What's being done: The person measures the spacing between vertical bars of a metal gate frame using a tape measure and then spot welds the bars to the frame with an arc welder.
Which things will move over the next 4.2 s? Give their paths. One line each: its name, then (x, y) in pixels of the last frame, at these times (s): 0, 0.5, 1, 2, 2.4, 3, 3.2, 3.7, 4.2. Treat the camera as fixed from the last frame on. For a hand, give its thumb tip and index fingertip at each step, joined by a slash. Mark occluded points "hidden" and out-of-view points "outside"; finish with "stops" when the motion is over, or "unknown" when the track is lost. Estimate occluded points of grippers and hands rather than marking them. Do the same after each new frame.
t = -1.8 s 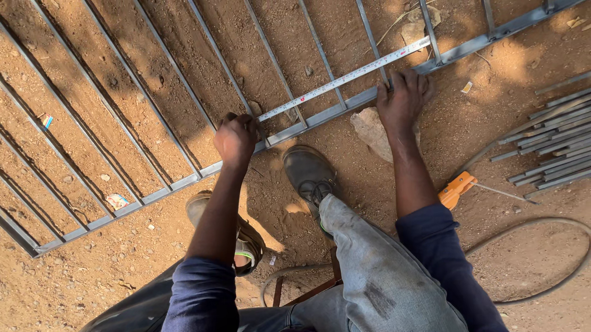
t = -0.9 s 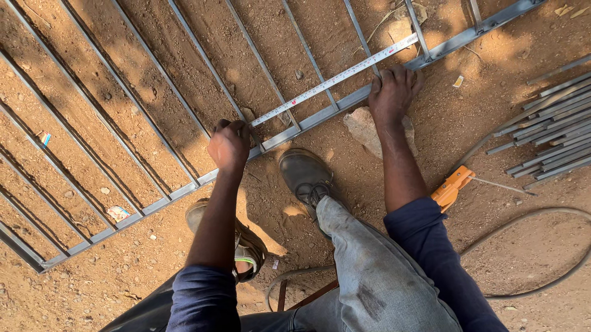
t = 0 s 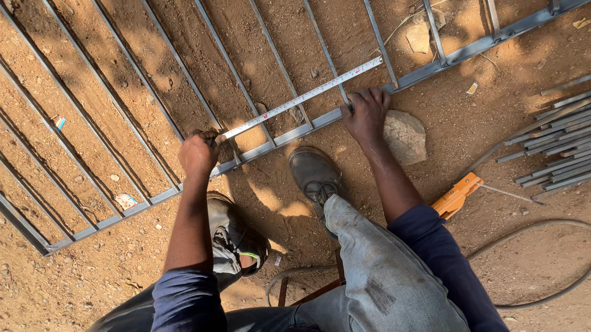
blue and white tape measure: (215, 140) (218, 139) (187, 149) (192, 155) (193, 159) (223, 131) (222, 130) (225, 133) (178, 158)
left hand: (223, 140)/(213, 137) (227, 139)/(214, 140) (199, 149)/(190, 148) (202, 155)/(188, 156) (204, 157)/(194, 156) (230, 131)/(216, 132) (230, 130)/(214, 130) (232, 132)/(217, 137) (187, 158)/(180, 157)
right hand: (343, 104)/(350, 97) (344, 98)/(350, 98) (347, 102)/(354, 98) (348, 98)/(352, 97) (348, 98)/(354, 93) (393, 82)/(400, 77) (396, 81)/(401, 79) (395, 77)/(398, 75) (332, 110)/(343, 93)

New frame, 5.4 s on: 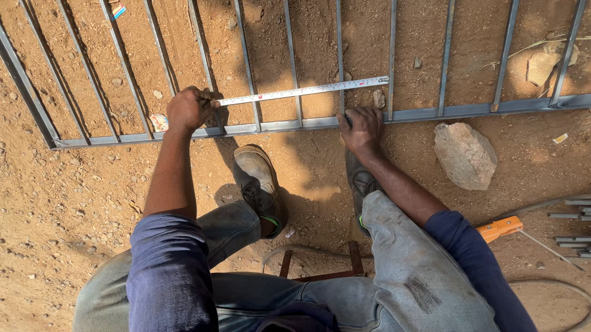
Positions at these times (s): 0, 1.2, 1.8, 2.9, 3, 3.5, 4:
blue and white tape measure: (211, 103) (339, 130) (396, 97) (415, 86) (435, 76) (478, 67) (456, 78)
left hand: (219, 107)/(209, 102) (347, 118)/(354, 119) (284, 139)/(266, 133) (285, 135)/(280, 140) (286, 134)/(279, 139) (286, 132)/(279, 136) (279, 130)/(258, 123)
right hand: (339, 116)/(347, 114) (358, 133)/(348, 113) (421, 101)/(407, 94) (433, 93)/(425, 85) (458, 85)/(447, 78) (498, 79)/(484, 71) (463, 90)/(447, 72)

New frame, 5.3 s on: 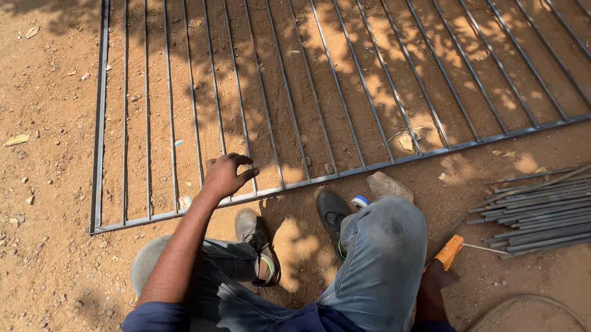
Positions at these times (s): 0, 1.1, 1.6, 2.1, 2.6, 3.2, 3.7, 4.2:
orange welding electrode holder: (446, 255) (350, 122) (326, 135) (322, 142) (324, 153) (329, 158) (341, 156) (328, 158)
left hand: (258, 172)/(250, 164) (254, 166)/(248, 151) (258, 159)/(255, 147) (262, 155)/(263, 151) stops
right hand: (431, 250)/(449, 256) (359, 129)/(359, 130) (339, 163)/(336, 141) (339, 172)/(334, 145) (345, 183)/(333, 152) (349, 190)/(338, 157) (346, 169)/(350, 164) (345, 189)/(339, 157)

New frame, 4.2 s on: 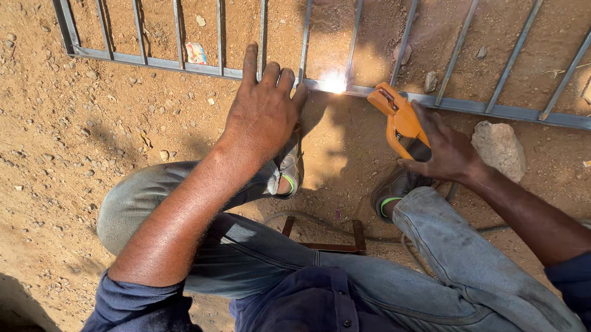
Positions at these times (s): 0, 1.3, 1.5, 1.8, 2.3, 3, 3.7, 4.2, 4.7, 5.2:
orange welding electrode holder: (404, 122) (406, 115) (408, 111) (415, 112) (417, 108) (418, 106) (409, 89) (405, 86) (407, 87) (461, 90)
left hand: (292, 106)/(293, 88) (291, 108)/(292, 93) (291, 108)/(298, 91) (294, 112)/(299, 94) (293, 110)/(299, 95) (297, 108)/(296, 95) (296, 111)/(296, 96) (302, 117)/(309, 90) (299, 118)/(303, 95) (295, 135)/(310, 92)
right hand: (403, 167)/(418, 102) (402, 162)/(420, 95) (403, 159)/(421, 94) (405, 152)/(420, 93) (406, 142)/(419, 86) (408, 137)/(419, 83) (404, 132)/(415, 71) (402, 129)/(408, 73) (401, 124)/(412, 68) (451, 140)/(465, 74)

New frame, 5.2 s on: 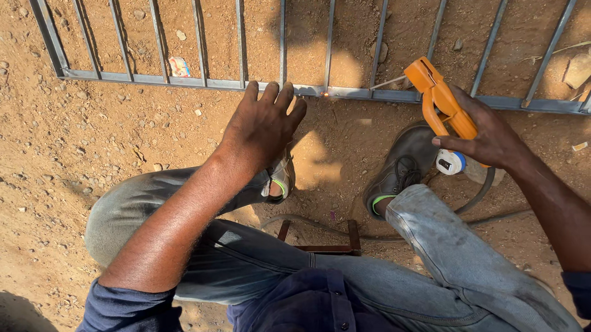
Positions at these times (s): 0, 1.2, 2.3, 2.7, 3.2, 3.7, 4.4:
orange welding electrode holder: (442, 100) (446, 105) (445, 105) (442, 106) (427, 98) (430, 90) (470, 109)
left hand: (284, 142)/(299, 100) (287, 138)/(303, 106) (283, 136)/(299, 105) (284, 140)/(300, 105) (285, 140)/(301, 108) (305, 139)/(321, 104) (306, 144)/(323, 108)
right hand: (434, 148)/(446, 85) (444, 139)/(453, 97) (446, 134)/(455, 97) (440, 138)/(448, 96) (427, 144)/(436, 88) (429, 130)/(437, 82) (467, 153)/(481, 102)

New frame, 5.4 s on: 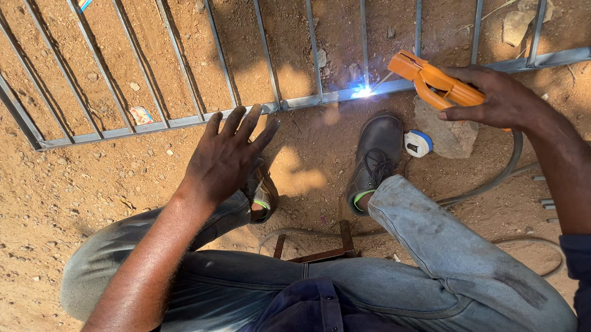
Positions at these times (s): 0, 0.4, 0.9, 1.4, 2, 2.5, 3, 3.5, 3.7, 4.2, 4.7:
orange welding electrode holder: (436, 81) (434, 80) (425, 79) (419, 75) (482, 85) (474, 87) (473, 83) (476, 82) (479, 82) (478, 79) (463, 60)
right hand: (443, 121)/(445, 74) (442, 116)/(444, 71) (433, 123)/(438, 69) (423, 111)/(428, 65) (480, 128)/(493, 76) (473, 130)/(485, 80) (474, 128)/(483, 75) (476, 123)/(489, 74) (478, 123)/(489, 75) (475, 114)/(490, 69) (455, 92)/(466, 48)

